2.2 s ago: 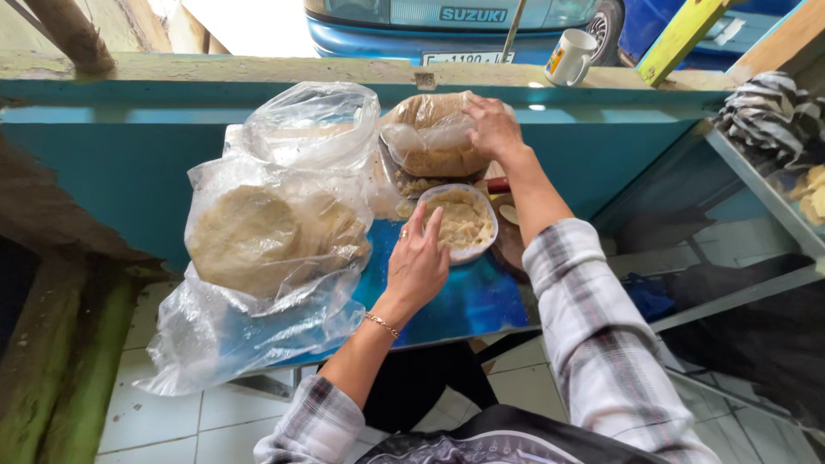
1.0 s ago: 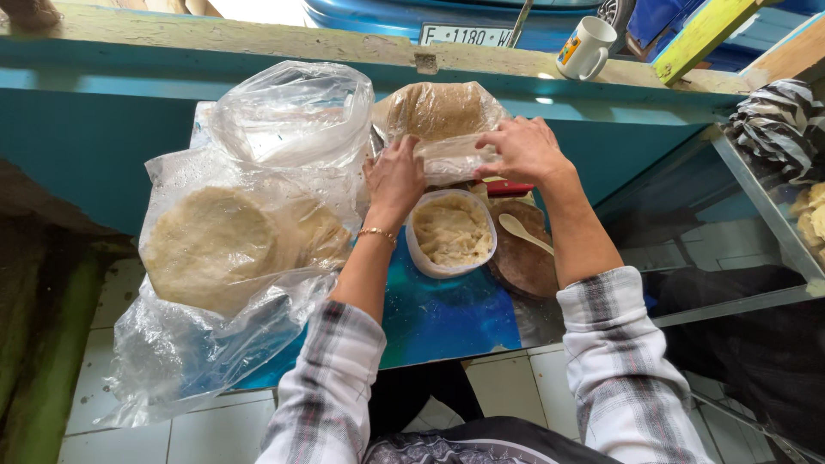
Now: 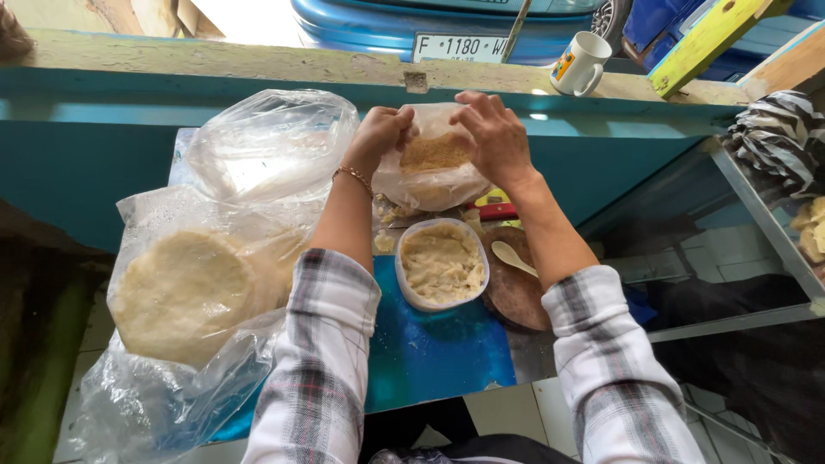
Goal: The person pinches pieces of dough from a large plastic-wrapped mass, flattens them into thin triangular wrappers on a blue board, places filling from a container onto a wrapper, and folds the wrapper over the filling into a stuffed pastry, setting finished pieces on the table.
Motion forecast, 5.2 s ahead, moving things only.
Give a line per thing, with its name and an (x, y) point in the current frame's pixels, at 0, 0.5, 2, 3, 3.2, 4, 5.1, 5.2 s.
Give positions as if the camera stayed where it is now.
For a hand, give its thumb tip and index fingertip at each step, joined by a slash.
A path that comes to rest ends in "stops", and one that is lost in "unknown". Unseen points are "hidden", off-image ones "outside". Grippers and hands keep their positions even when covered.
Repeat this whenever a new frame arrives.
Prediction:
plastic tub of pale paste: (441, 264) (441, 264) (447, 264) (516, 278) (533, 265) (524, 277) stops
white plastic spoon: (513, 258) (513, 258) (516, 260) (562, 282) (583, 262) (549, 283) hidden hidden
plastic bag of round dough sheets: (200, 307) (200, 307) (200, 307) (200, 307) (200, 307) (200, 307) (204, 280) (210, 276)
left hand: (419, 101)/(419, 128) (420, 82)/(413, 100) (410, 226)/(375, 210) (466, 294)/(461, 268) (513, 267)/(494, 249) (457, 285)/(453, 275) (190, 296)/(214, 278) (193, 286)/(213, 272)
right hand: (451, 136)/(462, 123) (463, 104)/(463, 120) (536, 269)/(546, 255) (560, 306)/(559, 303) (581, 283)/(578, 281) (574, 291)/(564, 280) (256, 424)/(233, 392) (291, 391)/(272, 359)

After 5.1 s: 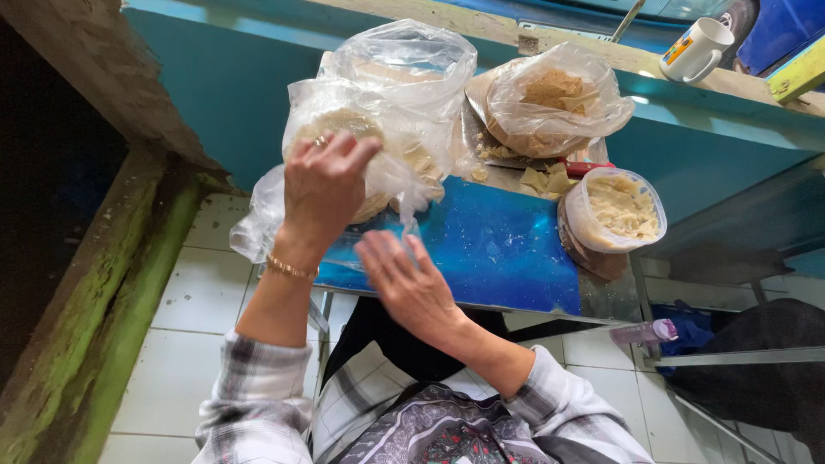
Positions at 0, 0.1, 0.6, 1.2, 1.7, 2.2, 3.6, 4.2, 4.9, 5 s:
plastic bag of round dough sheets: (348, 168) (349, 169) (354, 175) (350, 174) (342, 177) (343, 180) (340, 185) stops
thick stack of triangular wrappers: hidden hidden hidden (425, 200) (418, 204) (410, 208) (350, 275) (460, 309) (510, 294) (522, 292)
left hand: (356, 159)/(376, 147) (360, 151)/(376, 142) (392, 237)/(397, 223) (379, 212)/(376, 223) (406, 240)/(409, 213) (417, 235)/(409, 200) (339, 300)/(343, 268) (453, 317)/(451, 294) (392, 280)/(382, 246) (377, 294)/(366, 258)
right hand: (379, 277)/(369, 244) (400, 269)/(391, 238) (438, 308)/(437, 309) (433, 182)/(436, 180) (394, 268)/(401, 243) (396, 292)/(388, 286) (451, 151)/(456, 150) (530, 322)/(468, 285) (521, 292)/(524, 268) (533, 289)/(536, 268)

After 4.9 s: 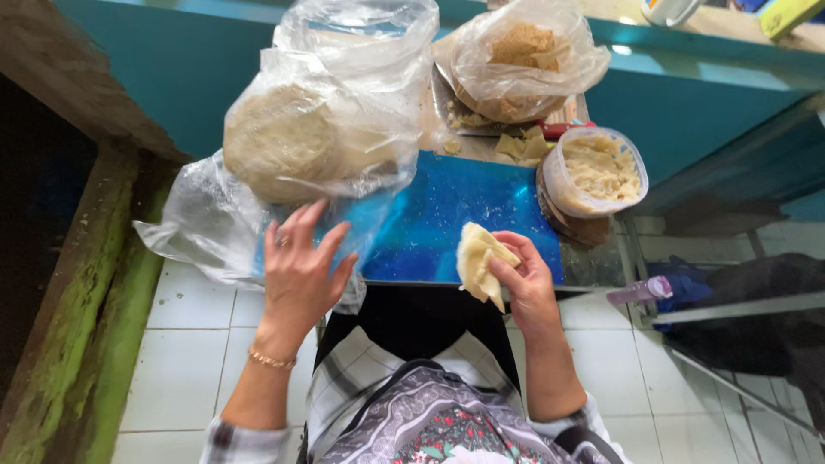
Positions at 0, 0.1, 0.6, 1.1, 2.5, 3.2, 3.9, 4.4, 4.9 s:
thick stack of triangular wrappers: (483, 263) (496, 260) (490, 237) (450, 204) (463, 205) (503, 177) (600, 253) (542, 241) (444, 176)
left hand: (356, 259)/(341, 224) (344, 274)/(328, 237) (248, 263)/(165, 258) (226, 251)/(214, 242) (182, 217)/(151, 192) (418, 189)/(425, 153) (524, 257)/(544, 217) (463, 223)/(469, 178) (414, 228)/(418, 211)
right hand: (494, 260)/(497, 235) (506, 256)/(510, 234) (499, 234)/(500, 215) (463, 190)/(464, 190) (405, 267)/(404, 248) (511, 179)/(521, 160) (616, 263)/(614, 236) (558, 248)/(557, 223) (464, 210)/(451, 179)

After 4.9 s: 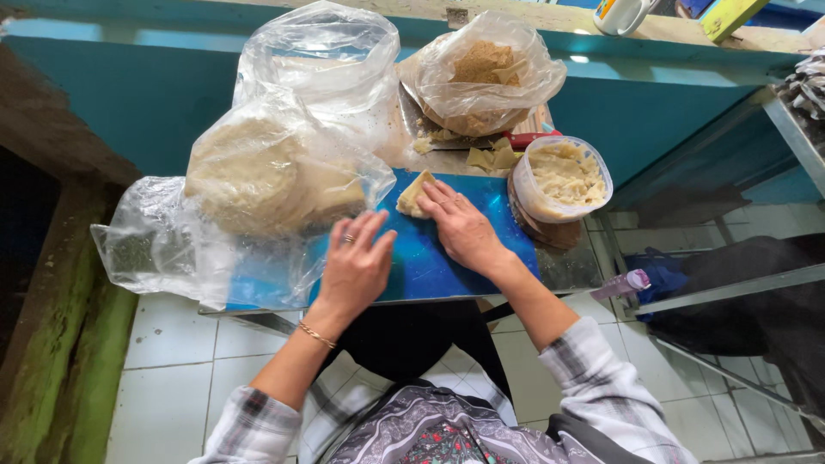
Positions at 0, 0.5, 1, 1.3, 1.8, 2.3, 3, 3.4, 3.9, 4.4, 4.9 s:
plastic bag of round dough sheets: (260, 187) (260, 187) (264, 170) (268, 157) stops
clear plastic carrier bag: (318, 54) (318, 54) (318, 54) (318, 54) (310, 37) (352, 68) (359, 80) (352, 61) (357, 67) stops
thick stack of triangular wrappers: (414, 196) (408, 169) (406, 164) (406, 166) (404, 166) (403, 169) (408, 174) stops
thin stack of triangular wrappers: hidden hidden hidden hidden hidden hidden hidden hidden hidden (432, 146) (403, 222)
left hand: (388, 249)/(390, 233) (408, 222)/(408, 212) (339, 207)/(329, 155) (364, 205)/(339, 145) (362, 65)/outside (370, 122)/(379, 125) (393, 131)/(384, 133) (406, 126)/(389, 121) (363, 206)/(375, 167) (386, 222)/(385, 195) (385, 263)/(389, 252)
right hand: (438, 228)/(421, 198) (419, 192)/(409, 173) (408, 191)/(405, 167) (408, 191)/(407, 171) (408, 193)/(405, 171) (407, 195)/(405, 167) (351, 57)/(367, 37) (373, 76)/(366, 60) (408, 173)/(413, 168) (446, 135)/(438, 136) (415, 242)/(414, 231)

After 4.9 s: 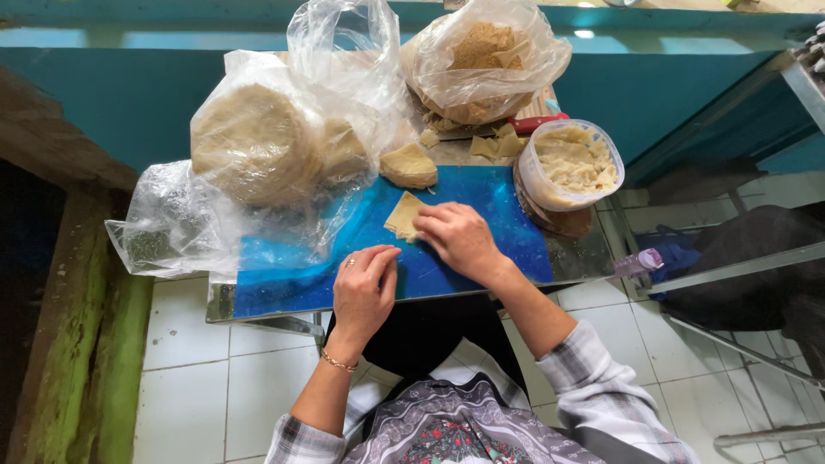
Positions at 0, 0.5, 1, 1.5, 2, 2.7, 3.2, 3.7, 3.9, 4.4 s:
thin stack of triangular wrappers: (406, 217) (406, 215) (412, 213) (420, 217) (390, 223) (379, 220) stops
single pale triangular wrapper: hidden hidden hidden (431, 194) (429, 244) (437, 252) stops
left hand: (390, 260)/(394, 249) (391, 256)/(395, 244) (412, 252)/(415, 227) (411, 215)/(388, 204) (378, 220)/(364, 206) (418, 282)/(414, 262) (420, 283)/(414, 264) (424, 281)/(418, 258) (450, 292)/(439, 258) (443, 298)/(440, 268)
right hand: (420, 237)/(418, 226) (420, 226)/(423, 220) (423, 208)/(424, 208) (445, 183)/(443, 185) (434, 258)/(438, 254) (536, 127)/(531, 119) (565, 218)/(570, 188) (569, 204)/(579, 183) (496, 236)/(484, 217) (455, 227)/(442, 214)

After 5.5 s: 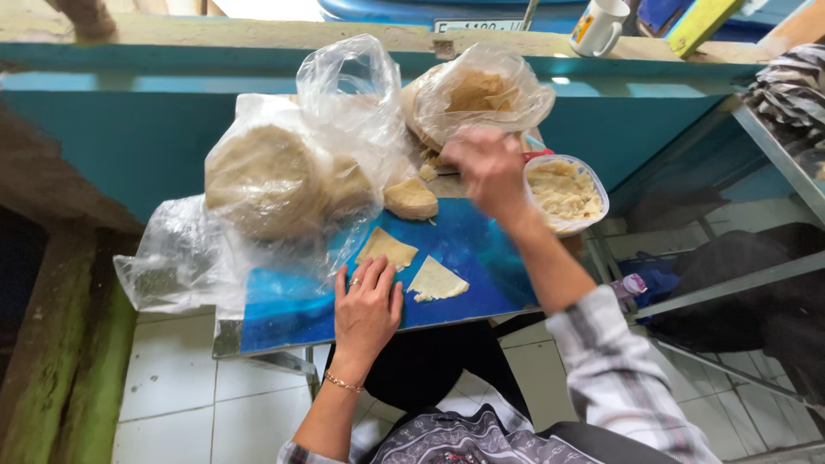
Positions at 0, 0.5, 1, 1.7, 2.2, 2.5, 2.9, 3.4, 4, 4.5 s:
translucent plastic spoon: hidden hidden hidden (488, 111) (464, 243) (447, 272) (447, 278) (474, 169) (460, 120) (460, 120)
left hand: (398, 285)/(392, 266) (400, 286)/(392, 265) (481, 144)/(483, 106) (442, 254)/(450, 229) (411, 303)/(413, 291) (432, 295)/(440, 270) (430, 298)/(433, 284) (438, 289)/(433, 280) (429, 298)/(413, 284) (418, 288)/(409, 284)
right hand: (462, 163)/(450, 153) (510, 99)/(510, 99) (494, 116)/(495, 115) (511, 104)/(508, 102) (486, 238)/(484, 239) (469, 272)/(465, 263) (478, 285)/(465, 271) (504, 180)/(498, 174) (466, 277)/(472, 265) (461, 286)/(467, 284)

